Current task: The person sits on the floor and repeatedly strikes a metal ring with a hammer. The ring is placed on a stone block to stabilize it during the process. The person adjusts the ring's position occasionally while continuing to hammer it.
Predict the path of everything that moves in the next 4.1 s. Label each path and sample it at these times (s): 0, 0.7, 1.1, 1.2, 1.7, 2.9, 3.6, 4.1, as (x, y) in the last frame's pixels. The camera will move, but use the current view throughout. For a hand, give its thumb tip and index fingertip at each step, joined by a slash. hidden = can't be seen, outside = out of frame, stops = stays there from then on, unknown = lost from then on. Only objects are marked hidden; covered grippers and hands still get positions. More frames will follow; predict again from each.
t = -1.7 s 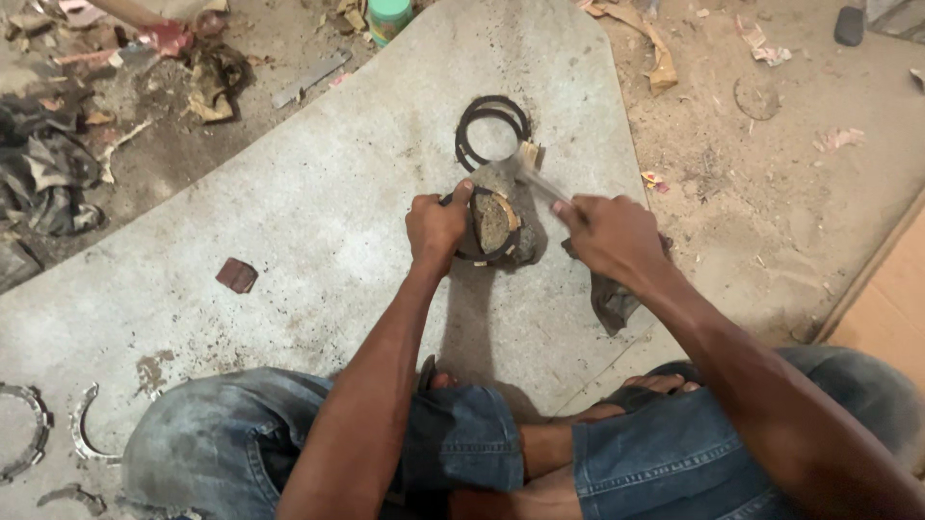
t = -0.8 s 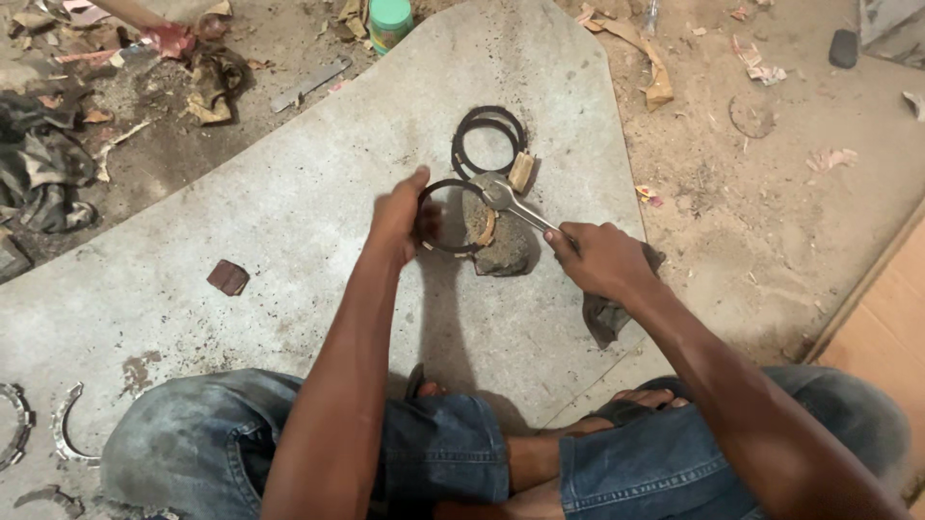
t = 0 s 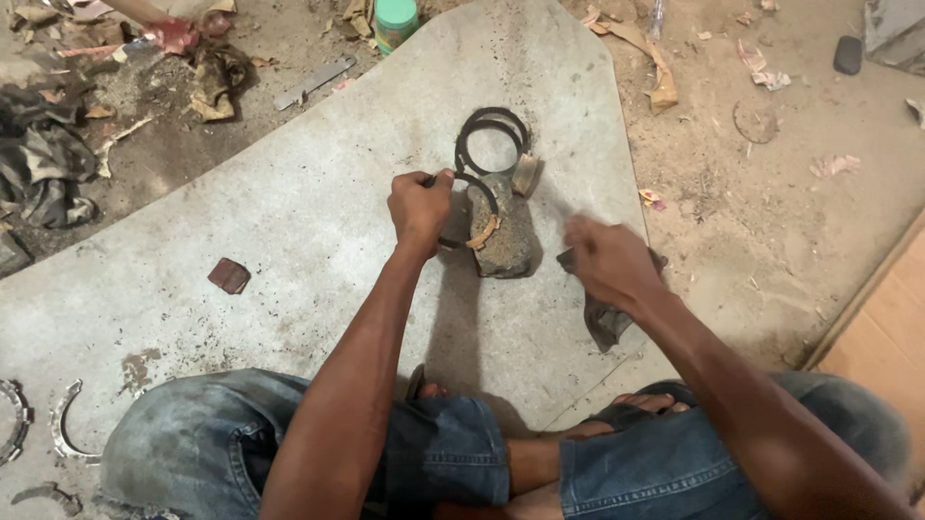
steel open-end wrench: (561, 211) (555, 219) (529, 225) (556, 191) (593, 173) (568, 189) (588, 175) (623, 158)
right hand: (568, 225)/(567, 236) (563, 231)/(574, 256) (559, 230)/(573, 259) (577, 218)/(581, 241) (591, 198)/(584, 227) (585, 222)/(582, 243) (601, 209)/(590, 226) (609, 191)/(595, 215)

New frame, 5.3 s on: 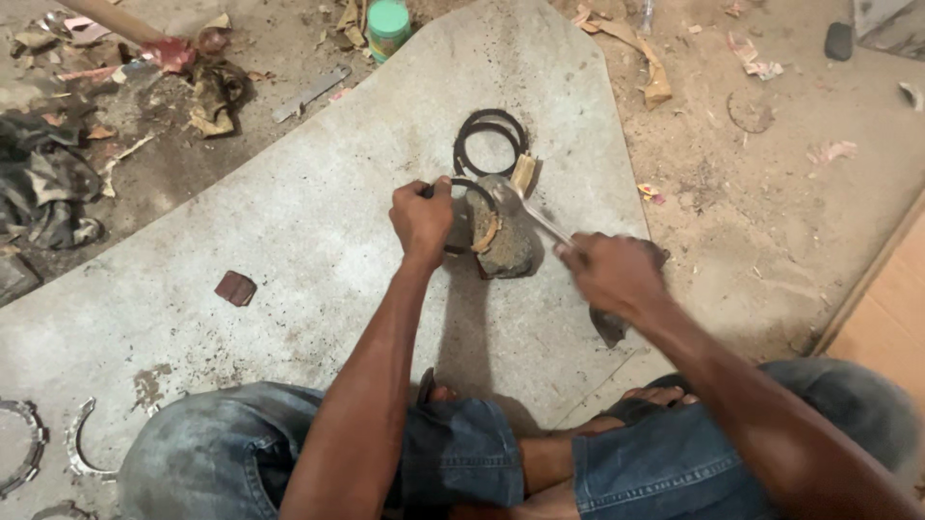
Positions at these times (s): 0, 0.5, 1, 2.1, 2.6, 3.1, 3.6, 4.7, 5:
steel open-end wrench: (543, 227) (613, 156) (536, 233) (575, 178) (537, 229) (589, 170) (540, 224) stops
left hand: (446, 177)/(441, 200) (449, 180)/(441, 199) (450, 179)/(442, 198) (448, 181)/(444, 205) (449, 181)/(446, 203) (448, 181)/(444, 206) (448, 182)/(447, 205) (472, 179)/(429, 169) (506, 247)/(443, 176)
right hand: (559, 246)/(576, 259) (608, 193)/(592, 217) (557, 253)/(573, 270) (592, 211)/(580, 235) (554, 256)/(555, 255) (596, 209)/(590, 230) (560, 249)/(572, 274) (555, 246)/(573, 268) (554, 245)/(567, 262)

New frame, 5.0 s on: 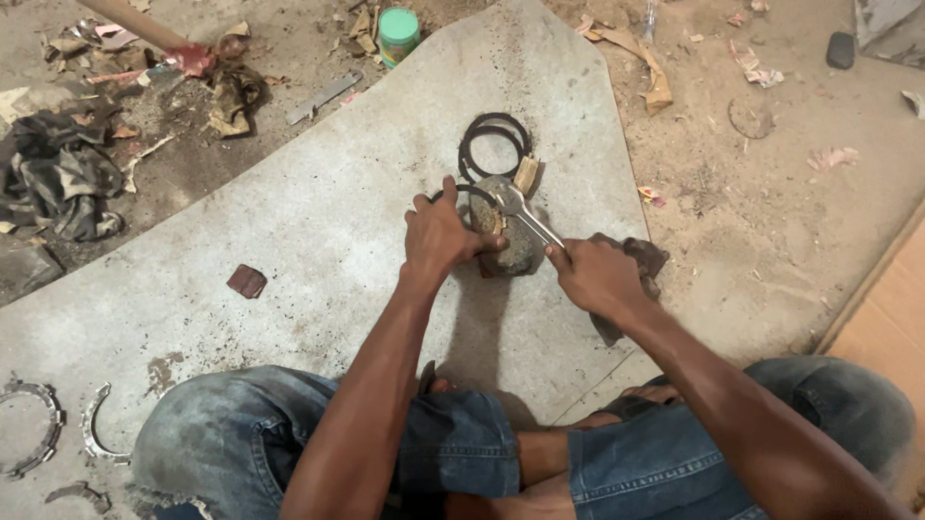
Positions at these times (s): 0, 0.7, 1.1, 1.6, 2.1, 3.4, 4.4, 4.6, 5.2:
steel open-end wrench: (536, 227) (535, 232) (549, 219) (530, 237) (554, 202) (538, 236) (553, 205) (541, 228) (536, 227)
right hand: (551, 248)/(564, 265) (549, 252)/(570, 281) (566, 247)/(574, 254) (540, 254)/(562, 281) (562, 228)/(574, 255) (551, 254)/(565, 270) (559, 233)/(578, 257) (551, 249)/(575, 279) (551, 249)/(564, 268)

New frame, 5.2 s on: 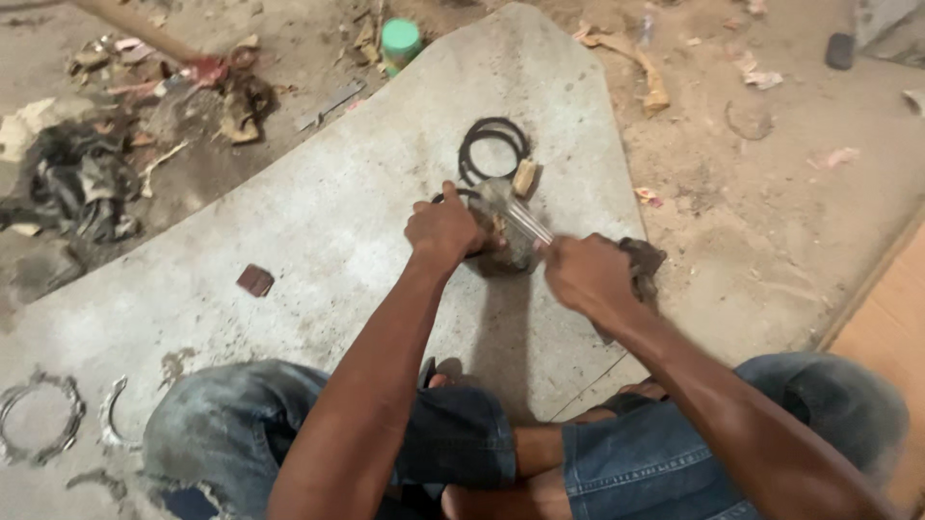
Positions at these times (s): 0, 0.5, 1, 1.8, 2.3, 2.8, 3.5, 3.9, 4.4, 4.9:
steel open-end wrench: (529, 224) (531, 233) (554, 202) (542, 215) (527, 236) (553, 198) (560, 200) (530, 236) (545, 214) (545, 207)
right hand: (543, 244)/(557, 264) (545, 260)/(559, 276) (557, 232)/(566, 252) (547, 241)/(560, 259) (535, 253)/(559, 272) (562, 234)/(557, 240) (575, 234)/(569, 244) (544, 257)/(556, 272) (555, 242)/(563, 263) (557, 234)/(565, 247)

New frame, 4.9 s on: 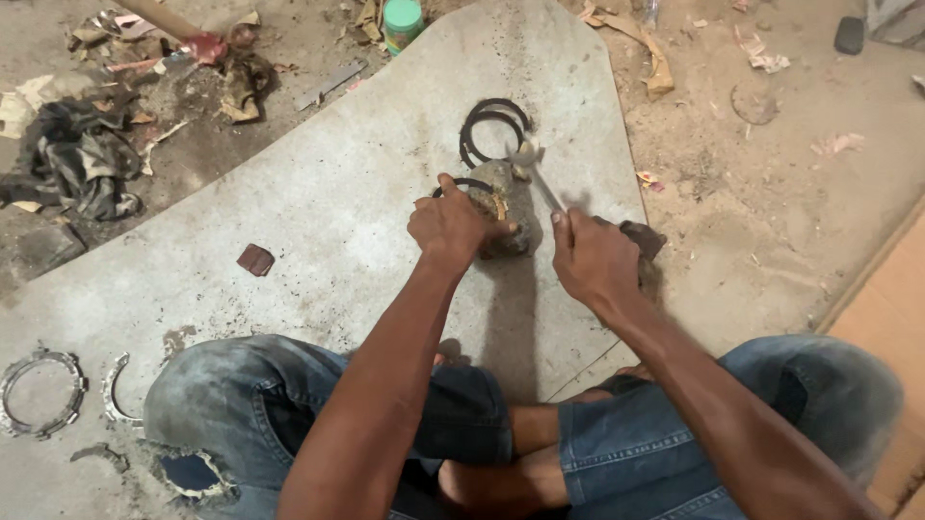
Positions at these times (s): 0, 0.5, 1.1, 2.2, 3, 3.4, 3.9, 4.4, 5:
steel open-end wrench: (548, 192) (523, 209) (544, 199) (548, 199) (533, 219) (550, 197) (554, 190) (530, 233) (549, 208)
left hand: (516, 231)/(440, 182) (516, 227)/(438, 177) (517, 230)/(437, 179) (518, 230)/(440, 178) (518, 228)/(439, 176) (517, 229)/(437, 176) (509, 234)/(442, 173) (471, 253)/(447, 163) (499, 230)/(432, 161)
right hand: (559, 220)/(567, 233) (539, 234)/(548, 248) (554, 225)/(565, 240) (554, 222)/(567, 237) (546, 235)/(566, 262) (554, 220)/(568, 250) (561, 215)/(573, 235) (541, 250)/(547, 249) (558, 228)/(553, 233)

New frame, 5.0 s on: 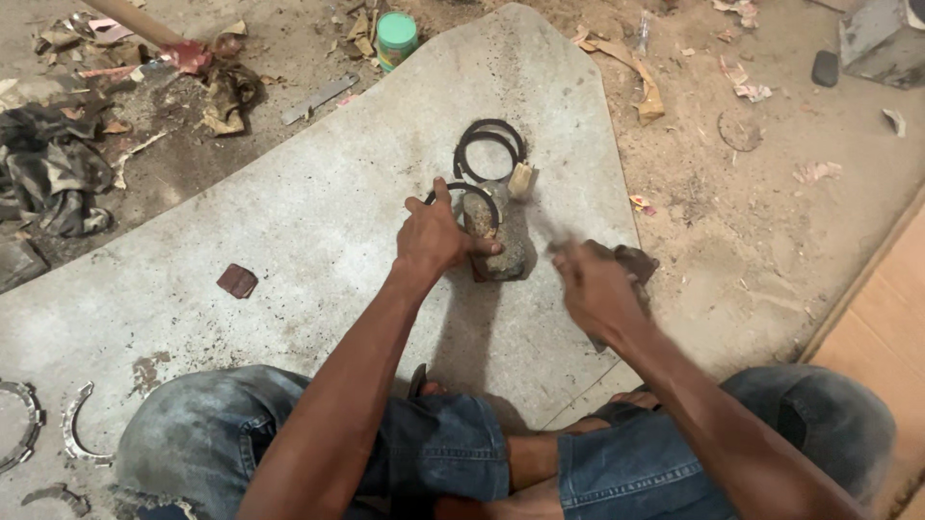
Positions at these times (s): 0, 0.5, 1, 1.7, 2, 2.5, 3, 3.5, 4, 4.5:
steel open-end wrench: (551, 233) (574, 205) (627, 189) (611, 216) (611, 197) (557, 234) (617, 182) (537, 252) (627, 180) (541, 245)
right hand: (561, 253)/(553, 257) (589, 247)/(594, 239) (608, 221)/(591, 236) (589, 242)/(588, 269) (602, 234)/(589, 248) (566, 258)/(578, 268) (609, 224)/(597, 239) (555, 274)/(565, 291) (615, 220)/(600, 236) (561, 273)/(574, 288)

